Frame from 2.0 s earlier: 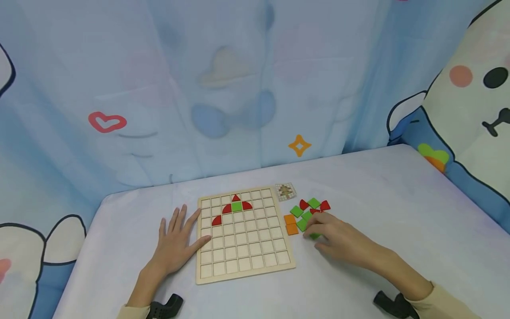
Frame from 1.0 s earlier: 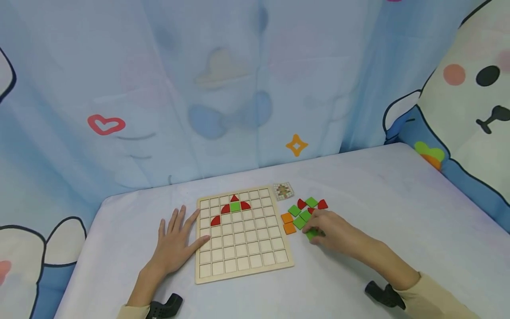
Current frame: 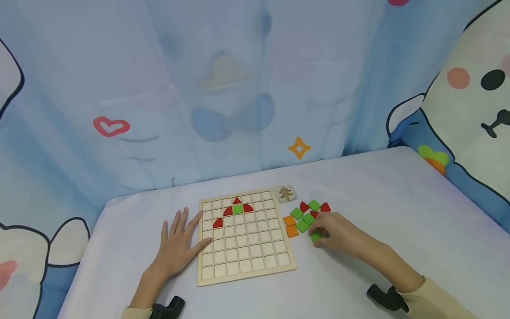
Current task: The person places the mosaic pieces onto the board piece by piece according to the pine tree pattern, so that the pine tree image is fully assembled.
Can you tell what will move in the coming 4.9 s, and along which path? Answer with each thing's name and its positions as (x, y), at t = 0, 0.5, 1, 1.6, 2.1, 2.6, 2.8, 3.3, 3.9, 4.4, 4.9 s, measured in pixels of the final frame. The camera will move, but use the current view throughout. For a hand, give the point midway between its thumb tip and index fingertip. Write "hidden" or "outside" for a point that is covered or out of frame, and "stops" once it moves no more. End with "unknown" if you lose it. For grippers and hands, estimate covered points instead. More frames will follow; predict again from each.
green square tile: (316, 237) (318, 238) (273, 228) (227, 219) stops
right hand: (323, 239) (324, 240) (285, 226) (240, 215) (239, 217) (238, 219) (239, 218) (239, 219) (240, 219) (262, 230) (324, 229)

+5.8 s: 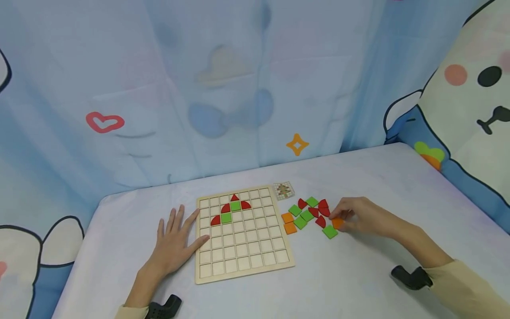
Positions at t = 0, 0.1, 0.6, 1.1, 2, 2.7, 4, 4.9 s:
orange square tile: (338, 223) (338, 223) (340, 222) (285, 206) (236, 216) stops
right hand: (344, 224) (345, 224) (347, 224) (297, 208) (248, 214) (248, 213) (276, 215) (312, 228)

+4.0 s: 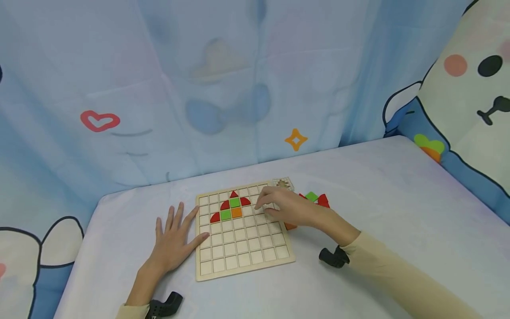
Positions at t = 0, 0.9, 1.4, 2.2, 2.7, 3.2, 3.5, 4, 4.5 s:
green square tile: (300, 218) (300, 218) (299, 221) (300, 220) (301, 219) (295, 216) (268, 214) (248, 210) (248, 212)
right hand: (276, 211) (312, 222) (312, 221) (311, 221) (312, 222) (306, 218) (281, 212) (259, 206) (259, 207)

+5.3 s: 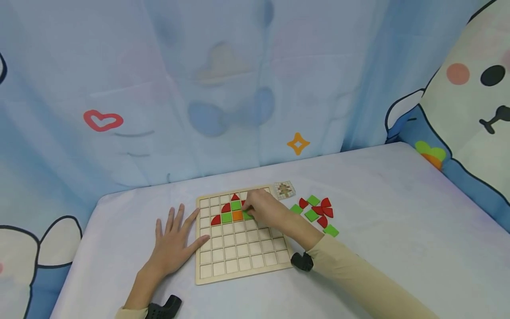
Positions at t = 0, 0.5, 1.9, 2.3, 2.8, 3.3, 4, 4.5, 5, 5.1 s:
red quarter-circle tile: (303, 203) (303, 203) (303, 203) (302, 201) (303, 200) (307, 201) (284, 203) (264, 204) (260, 211) (259, 211)
right hand: (259, 211) (260, 212) (314, 204) (313, 203) (313, 203) (317, 205) (295, 206) (274, 208) (268, 209) (268, 209)

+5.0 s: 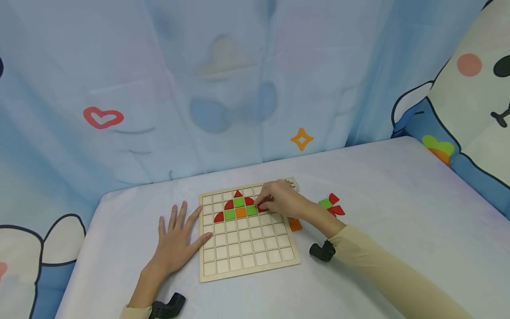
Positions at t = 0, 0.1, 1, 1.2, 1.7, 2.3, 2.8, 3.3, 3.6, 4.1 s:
red quarter-circle tile: (333, 198) (333, 198) (333, 198) (333, 198) (333, 198) (336, 199) (338, 199) (337, 197) (336, 197) (300, 194)
right hand: (271, 205) (272, 205) (272, 206) (273, 206) (279, 204) (318, 199) (343, 201) (345, 200) (344, 200) (312, 193)

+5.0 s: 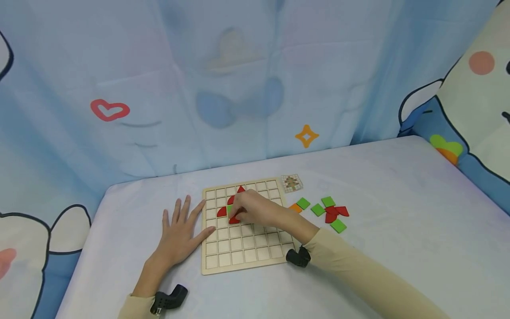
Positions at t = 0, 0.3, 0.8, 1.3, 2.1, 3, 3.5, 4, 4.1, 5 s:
green square tile: (339, 226) (339, 226) (339, 226) (339, 226) (339, 226) (339, 226) (339, 226) (337, 227) (338, 228) (292, 220)
right hand: (248, 217) (247, 219) (246, 219) (247, 221) (248, 223) (318, 228) (346, 229) (344, 229) (344, 229) (302, 220)

